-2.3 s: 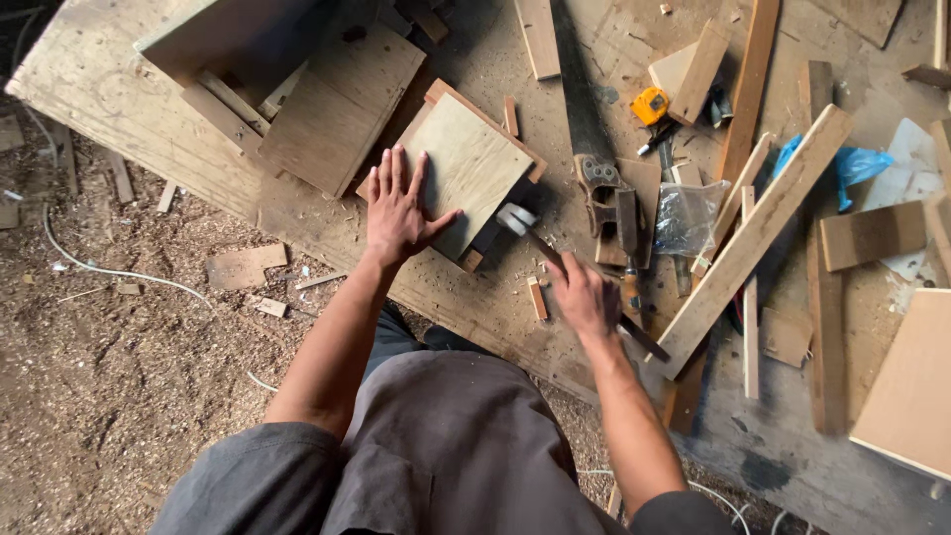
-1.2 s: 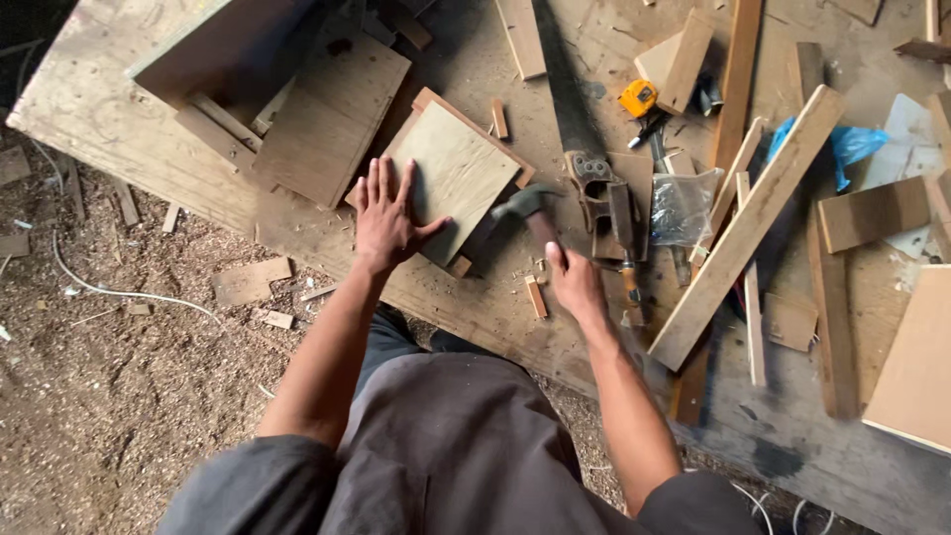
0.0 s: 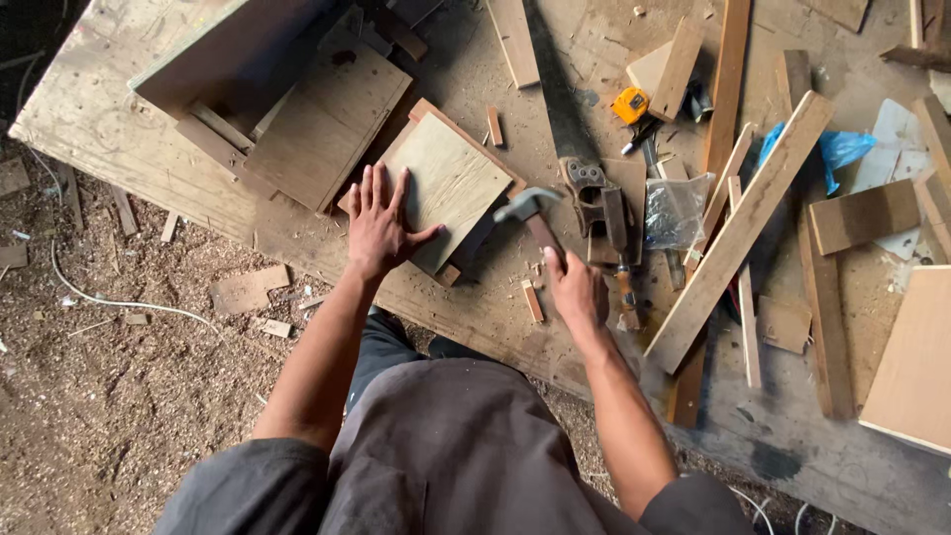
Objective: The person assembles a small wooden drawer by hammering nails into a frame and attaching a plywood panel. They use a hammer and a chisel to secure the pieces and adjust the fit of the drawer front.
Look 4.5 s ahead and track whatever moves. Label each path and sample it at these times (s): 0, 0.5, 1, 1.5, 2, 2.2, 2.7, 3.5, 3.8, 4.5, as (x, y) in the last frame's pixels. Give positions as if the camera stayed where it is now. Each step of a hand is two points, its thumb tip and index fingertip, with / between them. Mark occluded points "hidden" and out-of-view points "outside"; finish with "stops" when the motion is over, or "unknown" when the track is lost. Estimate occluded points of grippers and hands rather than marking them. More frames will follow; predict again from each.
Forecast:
claw hammer with wooden handle: (551, 250) (533, 274) (531, 270) (532, 265) (559, 266) (546, 261) (543, 255) (533, 267) (547, 267) (549, 256)
small wooden drawer frame with plywood panel: (437, 189) (438, 187) (442, 188) (442, 185) (440, 184) (439, 189) (455, 197) (442, 199) (436, 194) (426, 149)
left hand: (445, 229)/(405, 165) (444, 227)/(403, 164) (446, 223)/(405, 162) (447, 223)/(405, 163) (447, 225)/(405, 163) (446, 224)/(404, 165) (481, 287)/(430, 201) (464, 284)/(477, 241) (460, 278)/(474, 251) (432, 226)/(466, 181)
right hand: (549, 256)/(551, 268) (525, 267)/(542, 267) (531, 279)/(537, 285) (532, 267)/(541, 288) (548, 275)/(546, 283) (547, 261)/(535, 274) (547, 251)/(537, 275) (541, 256)/(527, 285) (546, 263)/(540, 287) (551, 265)/(550, 275)

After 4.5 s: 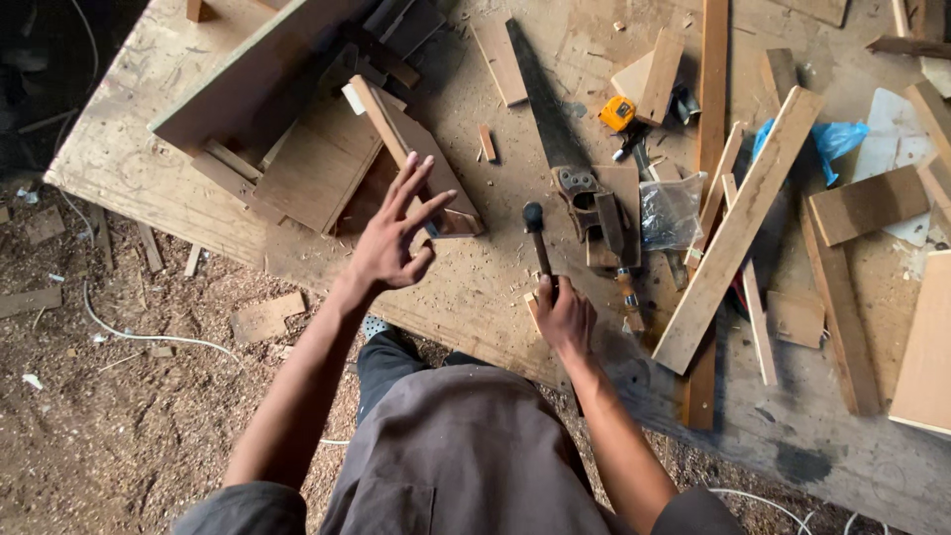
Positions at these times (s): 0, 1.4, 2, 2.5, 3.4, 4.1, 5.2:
claw hammer with wooden handle: (545, 267) (530, 272) (524, 270) (548, 280) (589, 275) (557, 280) (591, 249)
small wooden drawer frame with plywood panel: (415, 166) (438, 152) (437, 151) (422, 166) (477, 242) (465, 257) (460, 251)
left hand: (424, 240)/(454, 194) (469, 203)/(441, 138) (465, 203)/(437, 138) (450, 226)/(397, 159) (430, 184)/(423, 164) (409, 204)/(415, 201) (393, 217)/(407, 191)
right hand: (547, 276)/(549, 287) (527, 284)/(530, 271) (520, 282)/(524, 273) (548, 294)/(546, 311) (600, 295)/(589, 294) (559, 291)/(570, 280) (599, 260)/(599, 286)

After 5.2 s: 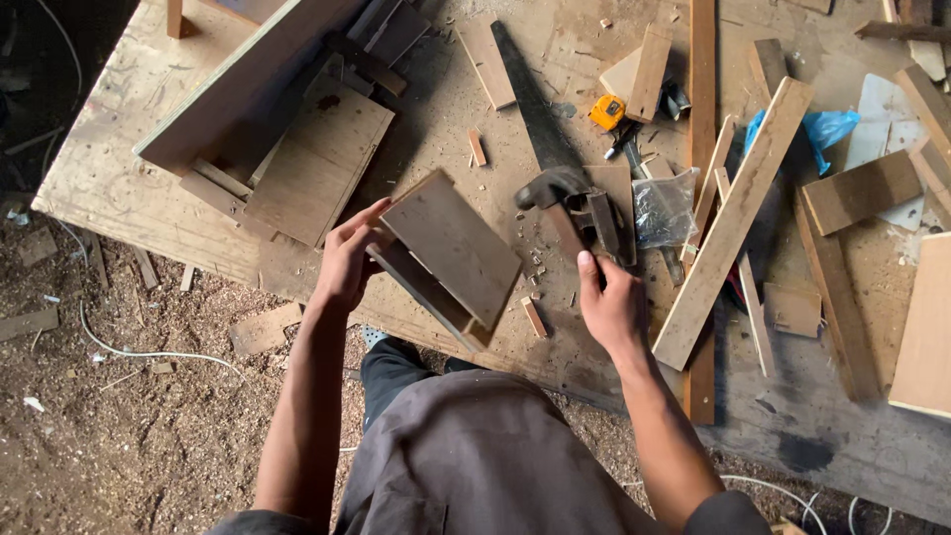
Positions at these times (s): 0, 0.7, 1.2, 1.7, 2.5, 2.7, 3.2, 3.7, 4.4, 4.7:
claw hammer with wooden handle: (575, 245) (568, 268) (552, 283) (567, 276) (569, 280) (578, 274) (587, 275) (575, 279) (569, 277) (554, 288)
small wooden drawer frame with plywood panel: (444, 256) (463, 230) (463, 228) (455, 229) (458, 219) (459, 248) (455, 249) (450, 254) (444, 264) (432, 268)
left hand: (374, 225)/(388, 198) (418, 262)/(401, 224) (436, 292)/(403, 246) (445, 299)/(429, 286) (413, 238)/(410, 224) (404, 218)/(405, 207) (415, 205)/(402, 210) (462, 255)/(453, 265) (455, 268)/(446, 262) (454, 247)/(450, 259)
right hand: (583, 256)/(586, 282) (570, 276)/(572, 292) (554, 295)/(560, 313) (565, 292)/(575, 292) (566, 301)/(570, 304) (579, 293)/(583, 299) (585, 291)/(589, 291) (565, 294)/(587, 287) (560, 296)/(583, 291) (551, 303)/(578, 294)

